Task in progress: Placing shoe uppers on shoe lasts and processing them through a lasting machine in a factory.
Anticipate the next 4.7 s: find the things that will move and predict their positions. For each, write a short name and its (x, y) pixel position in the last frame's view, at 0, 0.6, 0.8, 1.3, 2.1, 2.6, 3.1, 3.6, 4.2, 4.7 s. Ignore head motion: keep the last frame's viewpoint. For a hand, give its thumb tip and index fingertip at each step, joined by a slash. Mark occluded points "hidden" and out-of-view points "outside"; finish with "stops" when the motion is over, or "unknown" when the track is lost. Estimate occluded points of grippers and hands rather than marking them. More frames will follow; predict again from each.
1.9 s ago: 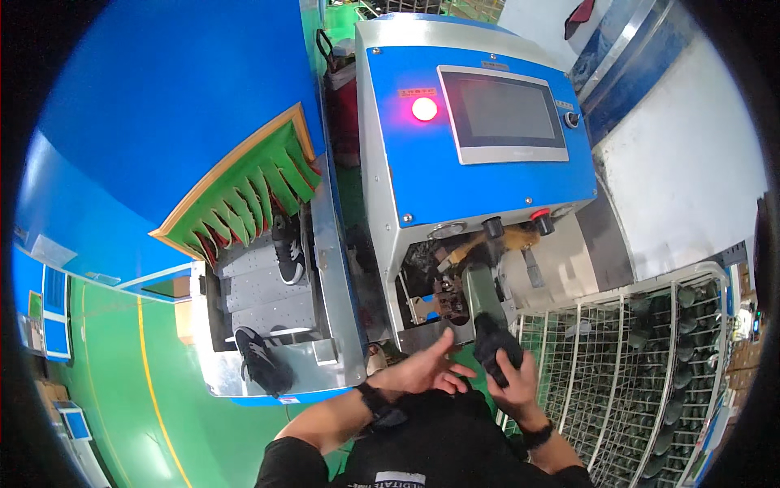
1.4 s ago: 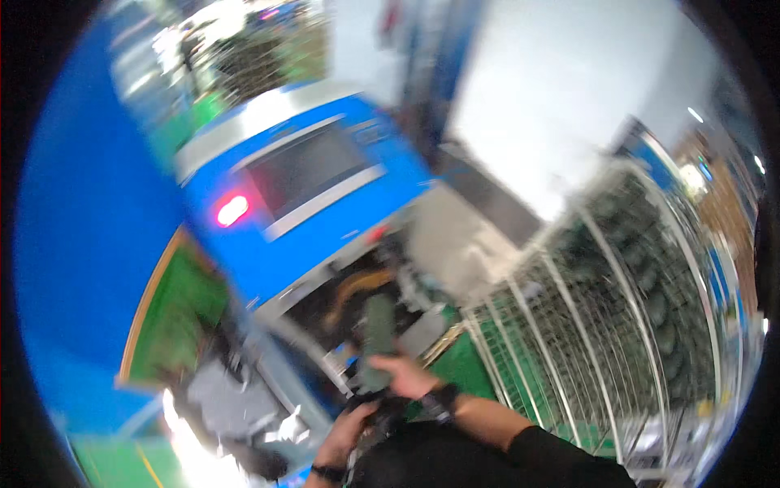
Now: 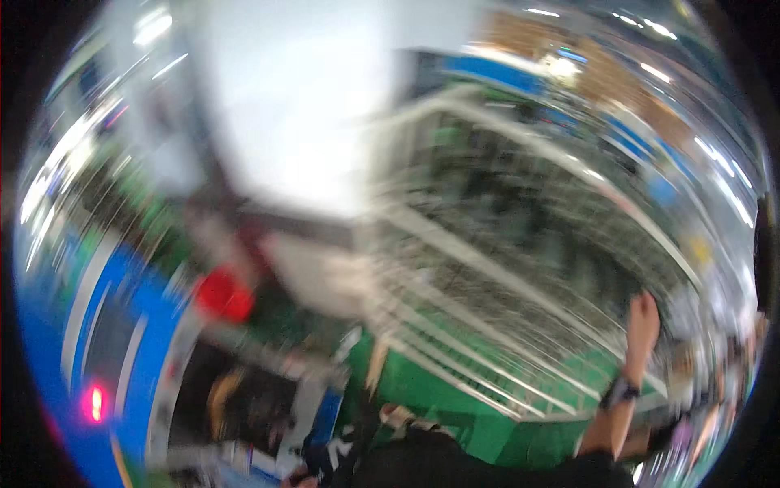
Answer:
black and white sneaker: (331, 459) outside outside outside hidden hidden hidden hidden hidden hidden
black and white sneaker: (210, 472) (210, 472) (210, 472) (210, 472) (210, 471) outside (232, 477) (314, 419) (257, 407) (255, 401)
green shoe last: hidden hidden hidden hidden (196, 467) outside (205, 482) (282, 424) hidden hidden
left hand: (314, 472)/(286, 441) outside outside outside (216, 473)/(211, 475) outside outside (283, 465)/(300, 462) (289, 483)/(300, 482) (274, 480)/(287, 479)
right hand: (636, 298)/(643, 289) (347, 427)/(334, 409) (309, 455)/(301, 445) (316, 471)/(312, 464) (306, 458)/(308, 445) outside/(242, 470) outside/(206, 448) (310, 415)/(291, 385) (267, 427)/(238, 393) (271, 420)/(238, 393)

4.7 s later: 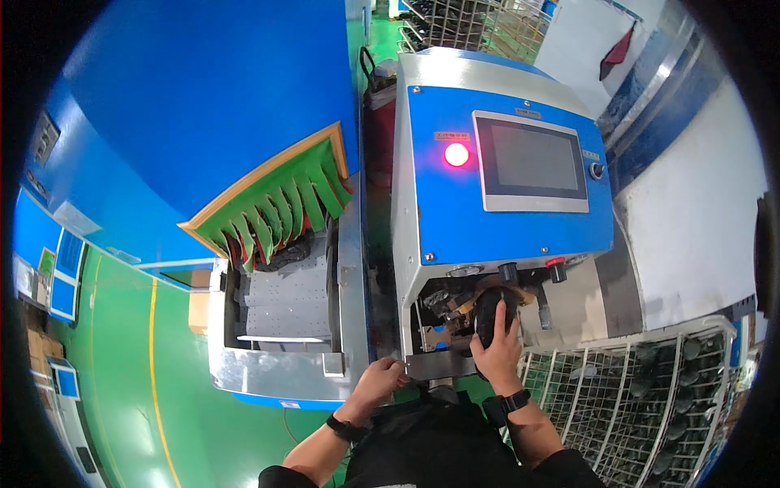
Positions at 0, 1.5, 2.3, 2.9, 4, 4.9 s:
black and white sneaker: (494, 317) hidden hidden hidden (270, 359) (270, 365)
black and white sneaker: (285, 254) (285, 254) (285, 254) (285, 254) (285, 254) (350, 318)
green shoe last: hidden (599, 405) hidden outside hidden hidden
left hand: (400, 364)/(403, 372) (474, 398)/(463, 393) (575, 442)/(565, 434) (561, 432)/(554, 426) (278, 368)/(271, 369) (357, 373)/(332, 331)
right hand: (478, 338)/(502, 302) (579, 441)/(600, 417) unknown

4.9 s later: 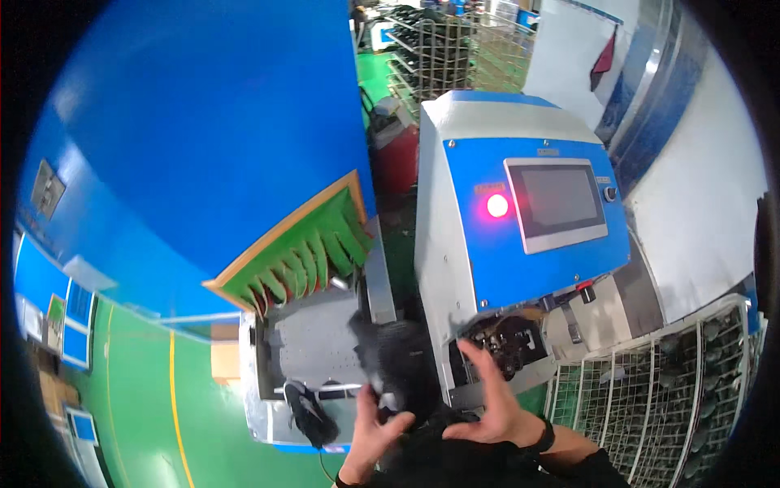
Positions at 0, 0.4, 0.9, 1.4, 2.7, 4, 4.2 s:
black and white sneaker: (311, 414) (311, 414) (311, 414) (311, 414) (311, 414) (311, 414) (293, 415)
black and white sneaker: (397, 364) (517, 412) (562, 387) (523, 344) (491, 430) (356, 406) (319, 405)
green shoe last: hidden (468, 394) (529, 369) hidden (503, 367) hidden hidden
left hand: (411, 414)/(378, 378) (488, 433)/(477, 400) (507, 428)/(499, 444) (484, 393)/(486, 403) (482, 414)/(478, 419) (358, 441)/(346, 434) (338, 431)/(326, 429)
right hand: (443, 432)/(481, 348) (514, 401)/(498, 370) (559, 376)/(563, 345) (511, 355)/(518, 317) (504, 378)/(502, 360) (606, 362)/(600, 359) (538, 383)/(531, 379)

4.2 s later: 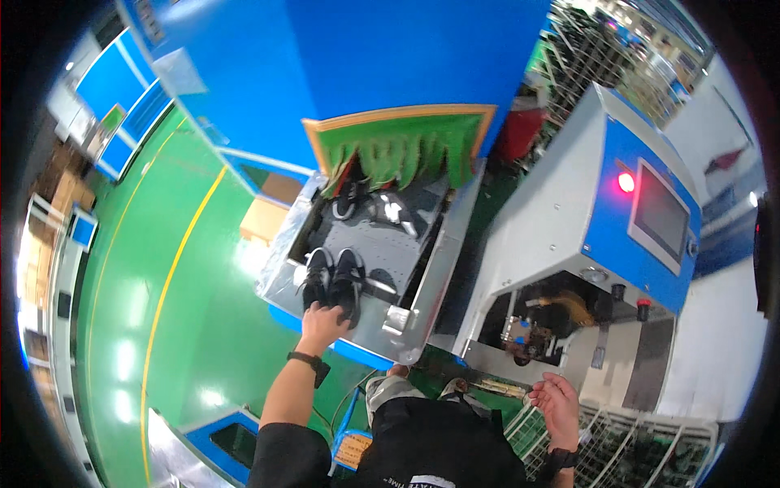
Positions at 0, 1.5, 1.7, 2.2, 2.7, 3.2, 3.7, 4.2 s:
black and white sneaker: (392, 212) (392, 212) (403, 225) (448, 276) (537, 337) (566, 395) (558, 335) (569, 330)
green shoe last: hidden hidden hidden hidden (519, 301) (552, 363) hidden hidden
left hand: (346, 321)/(335, 313) (403, 235)/(377, 232) (420, 219)/(379, 217) (424, 309)/(424, 275) (515, 331)/(494, 305) (517, 365)/(503, 380) (467, 350)/(459, 361) (480, 343)/(474, 362)
right hand: (552, 382)/(547, 375) (520, 358)/(516, 353) (524, 385)/(520, 384) (470, 307)/(492, 280) (536, 349)/(578, 314) (576, 386)/(584, 363) (543, 346)/(569, 317) (553, 335)/(582, 316)

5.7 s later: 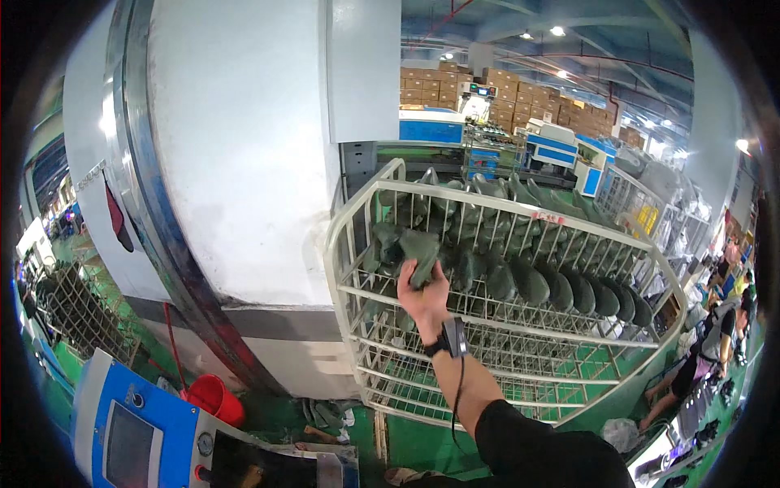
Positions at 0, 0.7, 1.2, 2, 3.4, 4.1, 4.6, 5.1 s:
green shoe last: hidden hidden hidden outside hidden outside (356, 418) (455, 257)
right hand: (439, 261)/(423, 256) (295, 464)/(292, 467) outside outside outside/(256, 487) outside (373, 434)/(359, 410) (466, 264)/(456, 266)

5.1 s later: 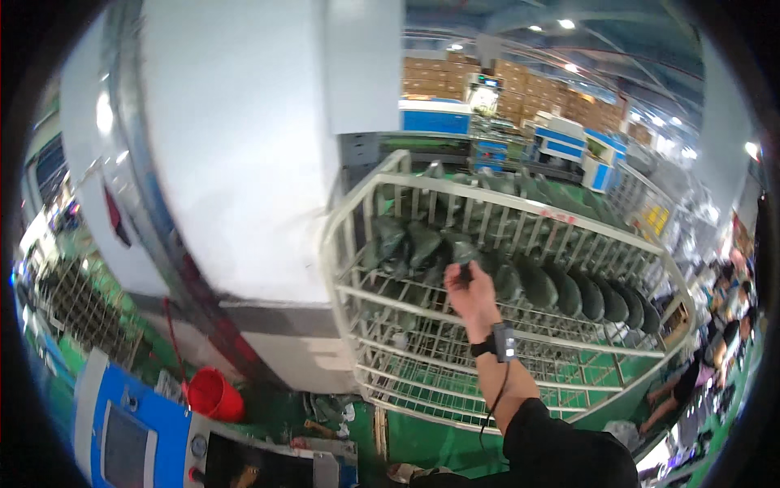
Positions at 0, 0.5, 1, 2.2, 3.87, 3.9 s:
right hand: (474, 262)/(462, 264) (328, 399)/(319, 393) outside outside outside outside

